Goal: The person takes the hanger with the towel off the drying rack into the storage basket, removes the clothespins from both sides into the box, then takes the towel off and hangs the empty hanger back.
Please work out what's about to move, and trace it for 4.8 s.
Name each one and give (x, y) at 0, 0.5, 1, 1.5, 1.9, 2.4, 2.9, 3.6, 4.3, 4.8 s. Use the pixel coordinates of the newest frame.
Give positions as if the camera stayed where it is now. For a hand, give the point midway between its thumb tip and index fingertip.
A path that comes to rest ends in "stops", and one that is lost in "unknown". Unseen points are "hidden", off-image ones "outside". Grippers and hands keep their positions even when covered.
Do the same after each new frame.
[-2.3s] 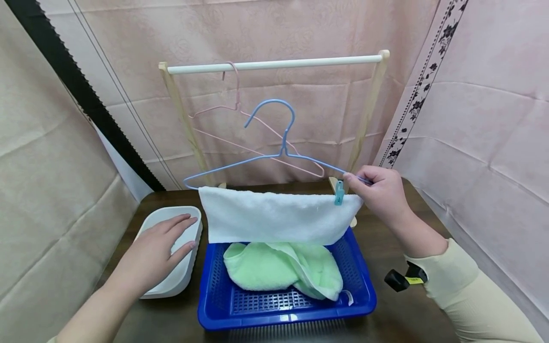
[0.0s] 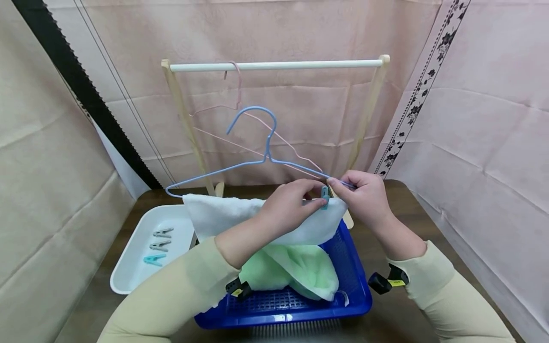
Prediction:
blue wire hanger: (268, 159) (267, 159) (268, 158) (268, 159) (270, 157) (273, 157) (278, 155) (282, 155) stops
white towel: (253, 213) (250, 213) (252, 212) (253, 211) (254, 210) (254, 207) (279, 222) (276, 217) stops
teal clothespin: (325, 196) (324, 197) (325, 197) (325, 197) (325, 194) (319, 190) (298, 192) (224, 208) (169, 236) (155, 261)
left hand: (326, 196) (324, 198) (325, 195) (324, 195) (322, 191) (318, 187) (296, 193) (223, 206) (173, 238) (156, 265)
right hand: (334, 187) (333, 188) (334, 187) (335, 188) (338, 187) (338, 187) (341, 187) (344, 186) stops

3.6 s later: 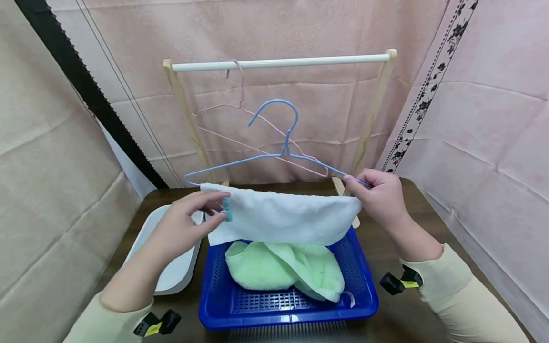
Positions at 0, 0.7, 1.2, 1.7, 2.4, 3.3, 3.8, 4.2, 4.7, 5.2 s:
teal clothespin: (226, 209) (174, 236) (160, 261) (159, 272) (159, 277) (146, 279) stops
left hand: (226, 207) (178, 238) (162, 264) (154, 276) (154, 274) (156, 259) (171, 222) (198, 207) (210, 200) (210, 202)

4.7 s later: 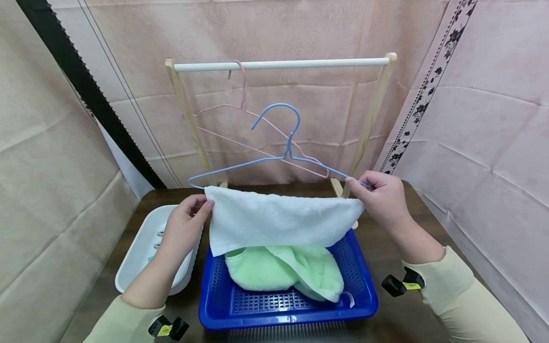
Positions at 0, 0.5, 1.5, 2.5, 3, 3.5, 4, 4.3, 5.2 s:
white towel: (281, 220) (281, 221) (287, 224) (292, 223) (292, 225) (290, 220) (289, 219) (290, 218) (294, 222)
left hand: (211, 200) (211, 202) (224, 216) (239, 237) (239, 241) (234, 227) (225, 199) (225, 198) (234, 217)

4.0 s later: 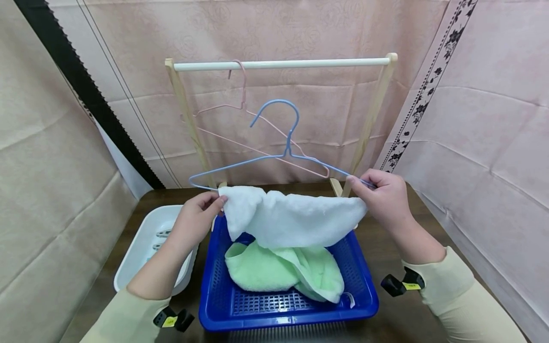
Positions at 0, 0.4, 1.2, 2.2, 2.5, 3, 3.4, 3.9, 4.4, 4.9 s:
blue wire hanger: (288, 155) (290, 154) (292, 153) (294, 147) (294, 148) (293, 150) (294, 151) (294, 148) (290, 152) (293, 143)
left hand: (225, 199) (225, 199) (234, 218) (248, 238) (244, 228) (237, 205) (234, 195) (240, 208) (242, 228) (239, 235)

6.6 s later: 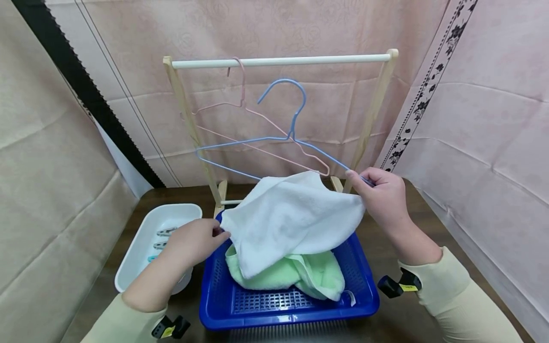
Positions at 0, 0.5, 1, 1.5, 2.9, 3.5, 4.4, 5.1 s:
blue wire hanger: (291, 139) (288, 142) (287, 143) (286, 144) (296, 138) (296, 139) (304, 139) (385, 109)
white towel: (290, 220) (291, 221) (291, 221) (292, 224) (292, 256) stops
left hand: (223, 240) (231, 214) (251, 196) (255, 206) (248, 241) (248, 237) (236, 236) (222, 228)
right hand: (351, 182) (349, 183) (349, 183) (349, 184) (355, 182) (354, 182) (364, 184) (432, 174)

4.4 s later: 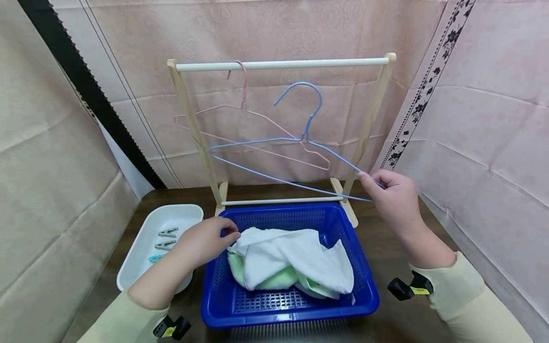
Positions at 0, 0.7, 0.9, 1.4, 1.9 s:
blue wire hanger: (305, 140) (383, 110) (405, 100) (386, 109) (353, 96)
left hand: (237, 235) (224, 227) (219, 226) unknown
right hand: (363, 184) (429, 173) (447, 168) (439, 164) (407, 147)

